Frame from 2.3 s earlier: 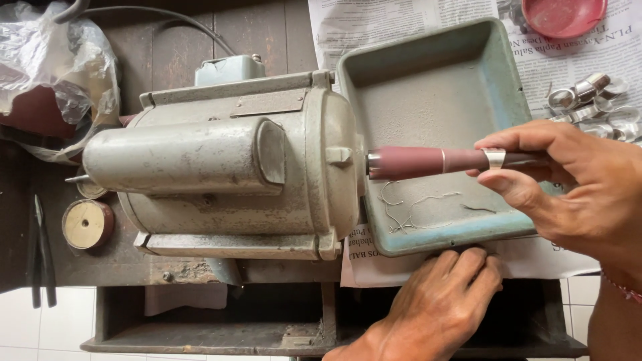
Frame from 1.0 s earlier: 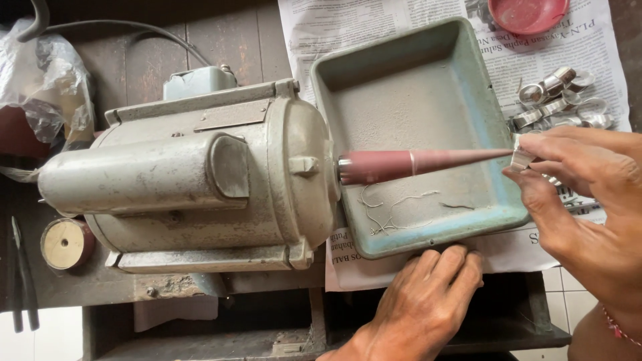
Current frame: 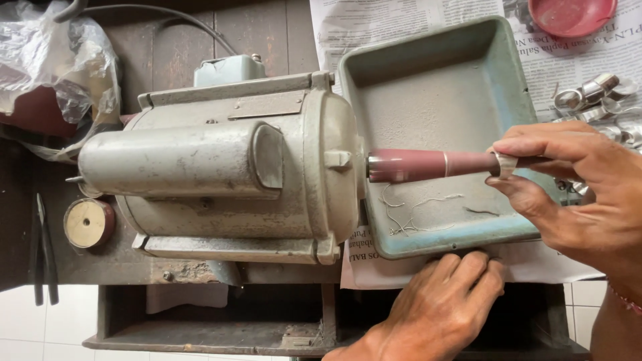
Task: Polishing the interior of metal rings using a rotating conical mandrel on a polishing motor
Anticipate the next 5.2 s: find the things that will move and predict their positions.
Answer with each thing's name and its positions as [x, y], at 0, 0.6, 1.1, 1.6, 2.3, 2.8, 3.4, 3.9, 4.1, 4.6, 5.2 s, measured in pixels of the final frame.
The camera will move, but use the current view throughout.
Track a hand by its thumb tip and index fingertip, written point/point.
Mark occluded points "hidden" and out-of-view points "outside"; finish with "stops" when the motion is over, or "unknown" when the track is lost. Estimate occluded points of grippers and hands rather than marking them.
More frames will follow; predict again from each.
wide silver ring: [507, 163] [514, 162] [514, 163] [510, 161] [502, 160] [491, 163] [496, 165] [502, 164] [504, 165] [534, 159] [514, 165]
right hand: [497, 179]/[505, 146] [496, 179]/[503, 159] [503, 176]/[512, 162] [503, 175]/[503, 152] [495, 179]/[501, 143] [481, 180]/[493, 141] [479, 174]/[487, 150] [486, 182]/[511, 142] [487, 179]/[506, 146] [524, 173]/[533, 144] [498, 170]/[519, 160]

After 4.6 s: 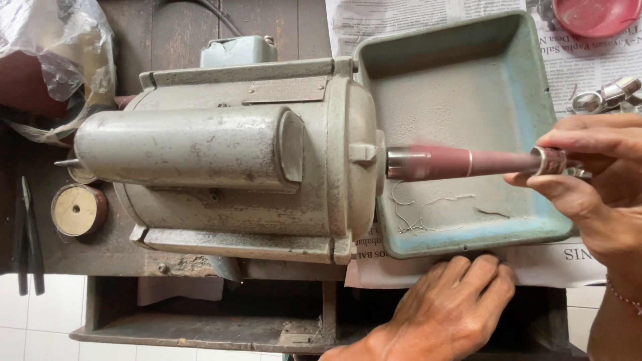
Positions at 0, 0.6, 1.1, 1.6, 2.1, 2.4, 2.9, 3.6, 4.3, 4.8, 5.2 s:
wide silver ring: [548, 161] [532, 167] [596, 163] [617, 179] [588, 171] [543, 167] [538, 164] [588, 161] [563, 163] [531, 166] [518, 167]
left hand: [495, 277]/[502, 274] [500, 280]/[505, 274] [496, 276]/[504, 276] [496, 274]/[502, 268] [499, 278]/[505, 272] [499, 283]/[504, 273] [499, 281]/[505, 270] [500, 277]/[505, 270] [509, 277]/[506, 273] [500, 281]/[506, 273] [499, 280]/[507, 272]
right hand: [536, 175]/[547, 147] [515, 171]/[538, 162] [561, 177]/[577, 152] [600, 191]/[635, 157] [564, 175]/[586, 174] [527, 178]/[556, 157] [531, 168]/[546, 149] [569, 169]/[597, 149] [548, 174]/[562, 151] [528, 183]/[527, 154] [510, 182]/[519, 152]

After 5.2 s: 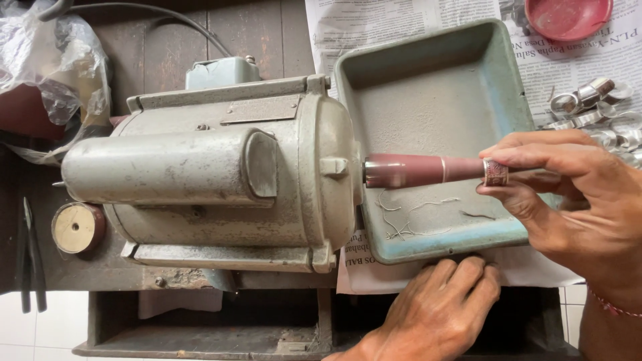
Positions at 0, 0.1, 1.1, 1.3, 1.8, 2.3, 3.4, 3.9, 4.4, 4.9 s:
wide silver ring: [496, 172] [497, 173] [513, 170] [535, 167] [512, 171] [577, 172] [569, 165] [546, 166] [514, 167] [495, 169]
right hand: [489, 187]/[496, 158] [489, 188]/[496, 158] [497, 188]/[519, 157] [520, 186]/[557, 152] [496, 183]/[519, 157] [562, 191]/[596, 155] [549, 177]/[578, 151] [538, 179]/[577, 144] [503, 181]/[532, 146] [487, 186]/[499, 154]

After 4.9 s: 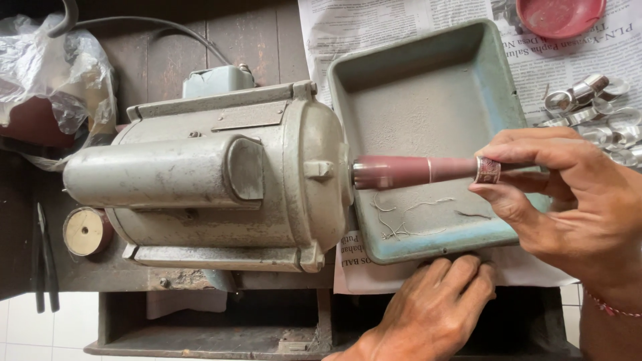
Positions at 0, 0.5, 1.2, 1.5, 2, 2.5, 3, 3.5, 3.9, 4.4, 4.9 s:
wide silver ring: [488, 170] [477, 170] [487, 169] [507, 165] [535, 163] [531, 163] [556, 163] [550, 167] [554, 163] [543, 165] [515, 165]
left hand: [483, 280]/[491, 273] [480, 283]/[488, 271] [476, 280]/[483, 272] [470, 283]/[478, 275] [468, 286]/[475, 278] [467, 287]/[476, 278] [466, 282]/[472, 276] [469, 281]/[475, 274] [468, 281]/[476, 273] [468, 287]/[474, 278] [468, 287]/[474, 278]
right hand: [480, 188]/[492, 156] [469, 187]/[480, 158] [469, 187]/[486, 158] [492, 182]/[519, 146] [529, 180]/[543, 144] [527, 179]/[539, 139] [560, 181]/[571, 145] [530, 188]/[548, 151] [519, 179]/[536, 168] [511, 184]/[529, 160] [495, 177]/[511, 148]

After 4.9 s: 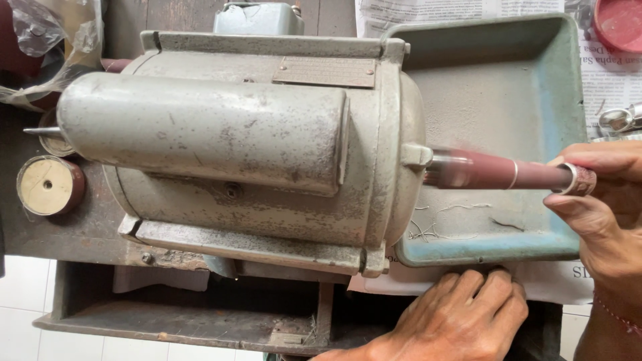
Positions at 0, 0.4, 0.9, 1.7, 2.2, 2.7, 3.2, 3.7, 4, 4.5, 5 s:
wide silver ring: [578, 180] [578, 182] [575, 178] [614, 186] [604, 185] [573, 183] [562, 181] [579, 182] [606, 188] [604, 179] [578, 186]
left hand: [505, 301]/[511, 293] [503, 299]/[511, 292] [506, 298]/[511, 292] [513, 294]/[516, 286] [521, 295]/[520, 290] [512, 301]/[520, 286] [510, 305]/[519, 287] [510, 294]/[515, 290] stops
right hand: [552, 189]/[575, 161] [553, 190]/[581, 165] [551, 187]/[573, 161] [599, 193]/[641, 168] [587, 190]/outside [555, 197]/[594, 163] [543, 195]/[552, 182] [558, 194]/[564, 175] [598, 207]/[610, 170] [564, 195]/[612, 164] [563, 202]/[587, 168]

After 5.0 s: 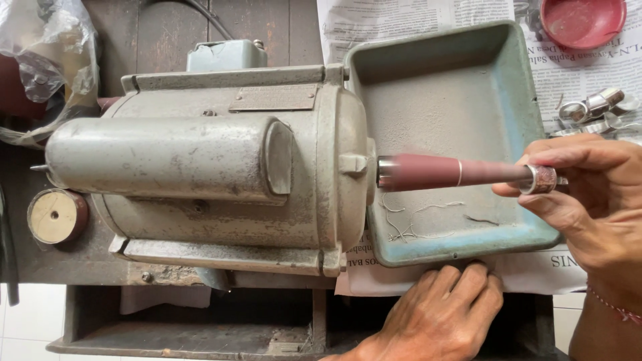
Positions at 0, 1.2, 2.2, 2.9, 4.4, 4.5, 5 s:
wide silver ring: [539, 179] [561, 175] [573, 175] [558, 174] [548, 178] [546, 179] [534, 177]
right hand: [527, 195]/[545, 162] [547, 184]/[579, 155] [557, 191]/[581, 157] [548, 193]/[552, 156] [541, 202]/[562, 159] [540, 204]/[567, 158] [533, 196]/[560, 154]

